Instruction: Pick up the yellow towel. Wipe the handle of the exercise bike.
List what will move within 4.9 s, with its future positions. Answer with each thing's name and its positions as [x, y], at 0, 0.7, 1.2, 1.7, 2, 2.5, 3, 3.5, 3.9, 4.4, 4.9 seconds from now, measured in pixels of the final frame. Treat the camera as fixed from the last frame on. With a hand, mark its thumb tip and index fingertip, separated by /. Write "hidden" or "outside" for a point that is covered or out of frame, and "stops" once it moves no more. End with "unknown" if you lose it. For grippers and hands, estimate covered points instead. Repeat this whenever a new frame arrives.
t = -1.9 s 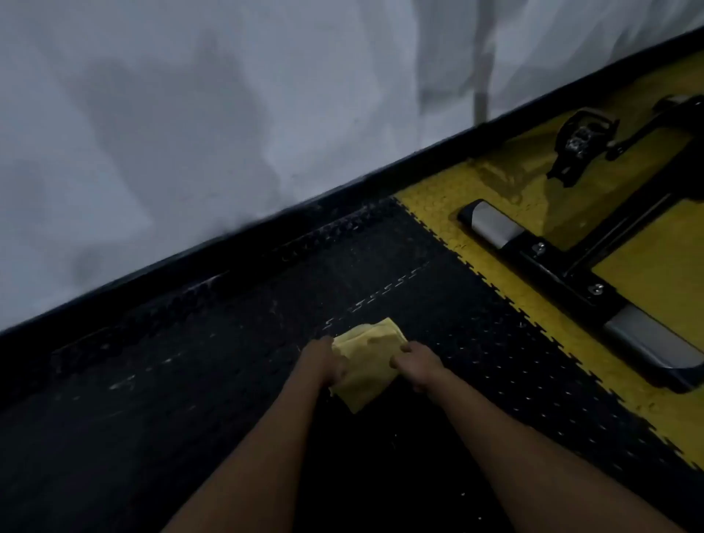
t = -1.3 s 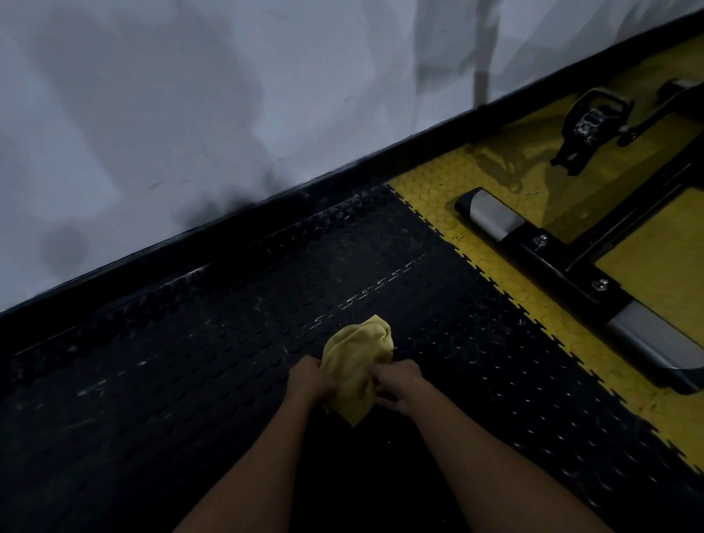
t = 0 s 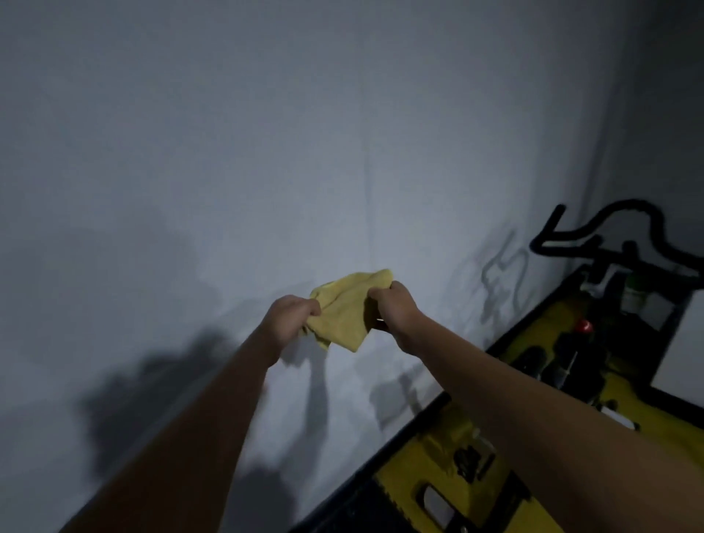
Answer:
yellow towel: [347, 309] [461, 88] [682, 128] outside [700, 159] [683, 195] [682, 203] outside outside outside outside
left hand: [319, 312]/[313, 315] [425, 84]/[420, 83] [647, 122]/[643, 118] [697, 140]/[684, 135] [678, 152]/[668, 147] [667, 191]/[656, 187] [669, 200]/[659, 198] outside/[698, 215] [683, 222]/[678, 219] [667, 223]/[650, 217] [670, 222]/[656, 221]
right hand: [374, 294]/[371, 287] [510, 62]/[500, 63] outside outside outside outside/[699, 188] [703, 197]/[696, 197] outside outside outside outside

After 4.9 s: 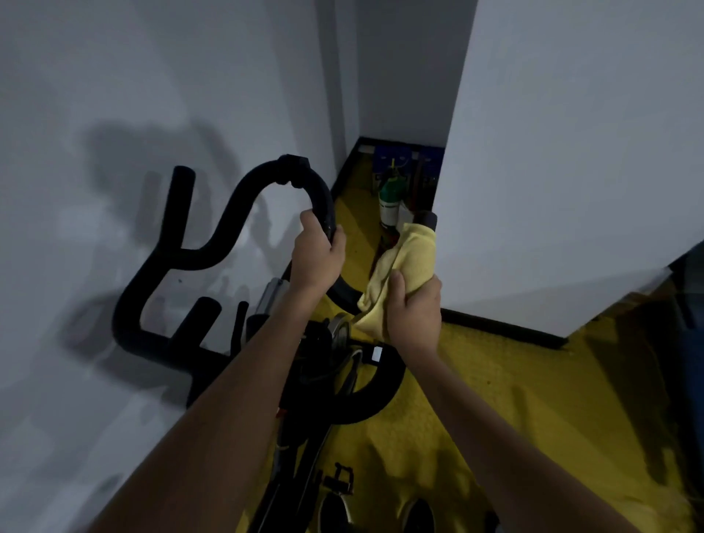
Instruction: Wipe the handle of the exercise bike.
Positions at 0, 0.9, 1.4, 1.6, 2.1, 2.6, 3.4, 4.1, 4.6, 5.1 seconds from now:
yellow towel: [401, 271] [398, 253] [377, 360] [369, 377] [399, 244] [385, 333] [391, 291] [373, 345] [337, 271] [299, 201]
left hand: [336, 225]/[320, 217] [331, 224]/[313, 212] [336, 227]/[320, 217] [335, 226]/[319, 216] [331, 218]/[313, 209] [335, 222]/[319, 217] [330, 220]/[312, 212] [336, 227]/[314, 217] [279, 255]/[272, 249] [224, 228]/[208, 221]
right hand: [398, 270]/[420, 272] [405, 228]/[422, 233] [389, 342]/[396, 345] [384, 358]/[387, 361] [409, 219]/[419, 227] [394, 316]/[398, 325] [399, 249]/[415, 259] [390, 316]/[414, 294] [347, 242]/[356, 214] [309, 170]/[323, 145]

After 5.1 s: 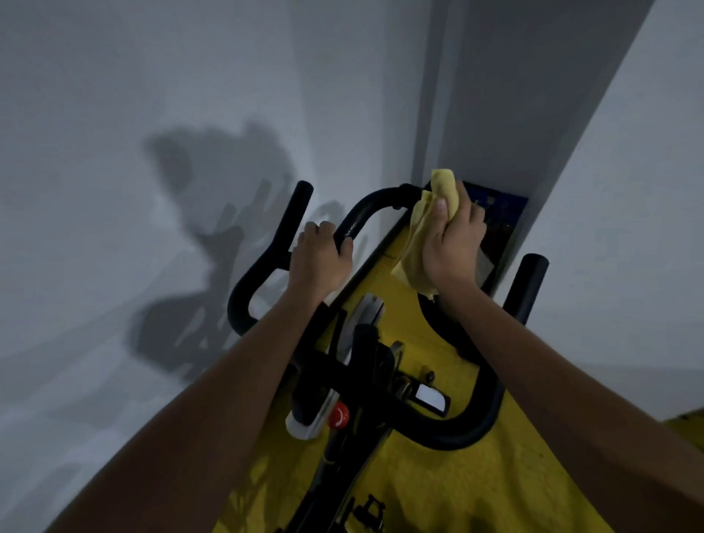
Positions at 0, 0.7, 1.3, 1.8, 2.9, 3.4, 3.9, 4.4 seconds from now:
yellow towel: [425, 229] [420, 216] [426, 281] [420, 237] [422, 253] [414, 222] [428, 267] [418, 228]
left hand: [348, 239]/[332, 230] [376, 204]/[364, 216] [377, 205]/[362, 219] [372, 205]/[358, 219] [372, 205]/[359, 217] [373, 205]/[359, 217] [379, 205]/[364, 217] [373, 205]/[358, 217]
right hand: [445, 202]/[458, 182] [419, 204]/[443, 208] [405, 296]/[445, 281] [425, 213]/[430, 226] [416, 242]/[429, 258] [417, 184]/[424, 203] [415, 272]/[437, 279] [422, 205]/[429, 221]

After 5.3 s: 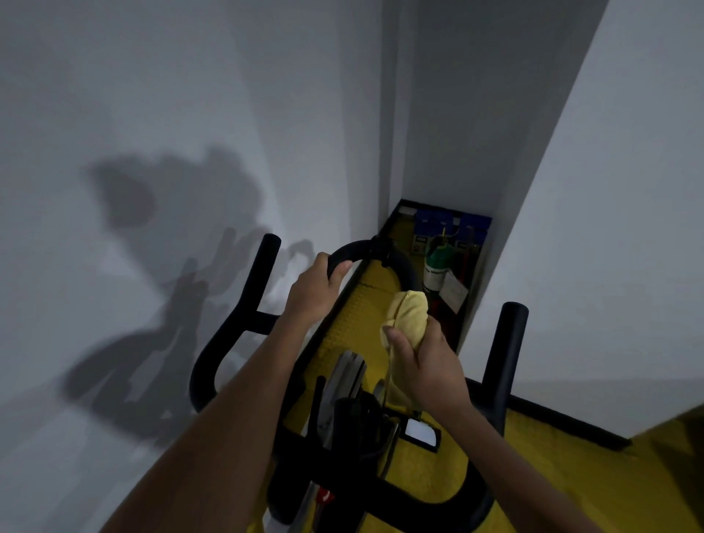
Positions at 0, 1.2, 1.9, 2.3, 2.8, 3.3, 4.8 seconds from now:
yellow towel: [405, 326] [409, 327] [393, 279] [410, 332] [397, 309] [401, 308] [410, 326]
right hand: [392, 330]/[415, 324] [392, 335]/[416, 337] [392, 250]/[396, 273] [392, 339]/[416, 344] [396, 283]/[401, 293] [391, 290]/[401, 299] [392, 331]/[412, 332]

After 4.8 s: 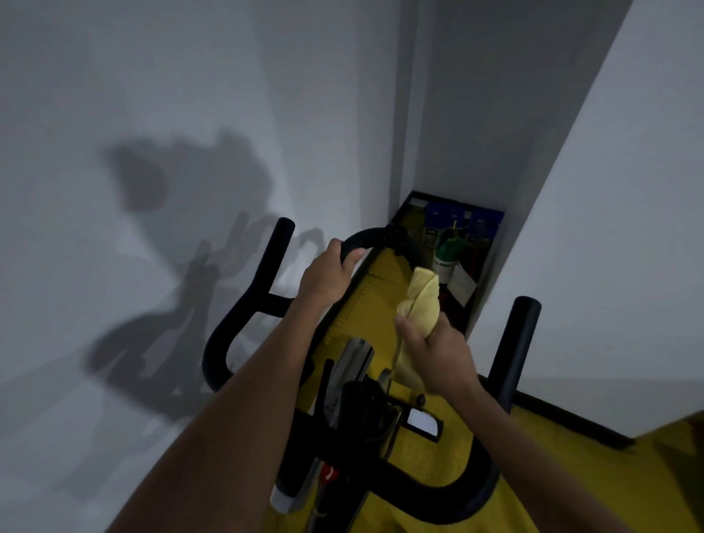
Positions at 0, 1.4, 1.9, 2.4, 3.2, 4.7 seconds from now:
yellow towel: [418, 313] [418, 311] [414, 306] [412, 299] [331, 248] [351, 274]
left hand: [360, 247]/[346, 259] [361, 247]/[345, 255] [352, 247]/[337, 254] [356, 248]/[341, 254] [276, 305]/[251, 299] [263, 344]/[243, 353]
right hand: [400, 317]/[420, 320] [403, 315]/[414, 310] [401, 300]/[405, 307] [403, 281]/[411, 283] [315, 238]/[335, 235] [331, 279]/[309, 257]

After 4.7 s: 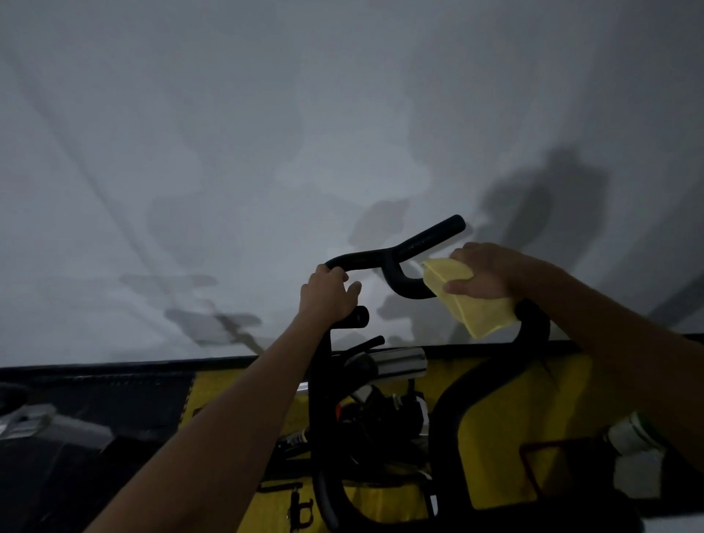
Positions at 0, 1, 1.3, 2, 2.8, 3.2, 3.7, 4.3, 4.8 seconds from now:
yellow towel: [468, 301] [425, 302] [397, 294] [464, 304] [430, 300] [388, 290] [481, 298] [411, 299] [390, 288]
left hand: [357, 282]/[344, 277] [336, 299]/[312, 291] [333, 301]/[313, 292] stops
right hand: [443, 286]/[448, 259] [382, 280]/[403, 277] [378, 263]/[400, 268] [426, 296]/[432, 277] [390, 280]/[409, 278] [380, 271]/[371, 258] [446, 300]/[454, 288] [376, 275]/[395, 273] [372, 263]/[385, 264]

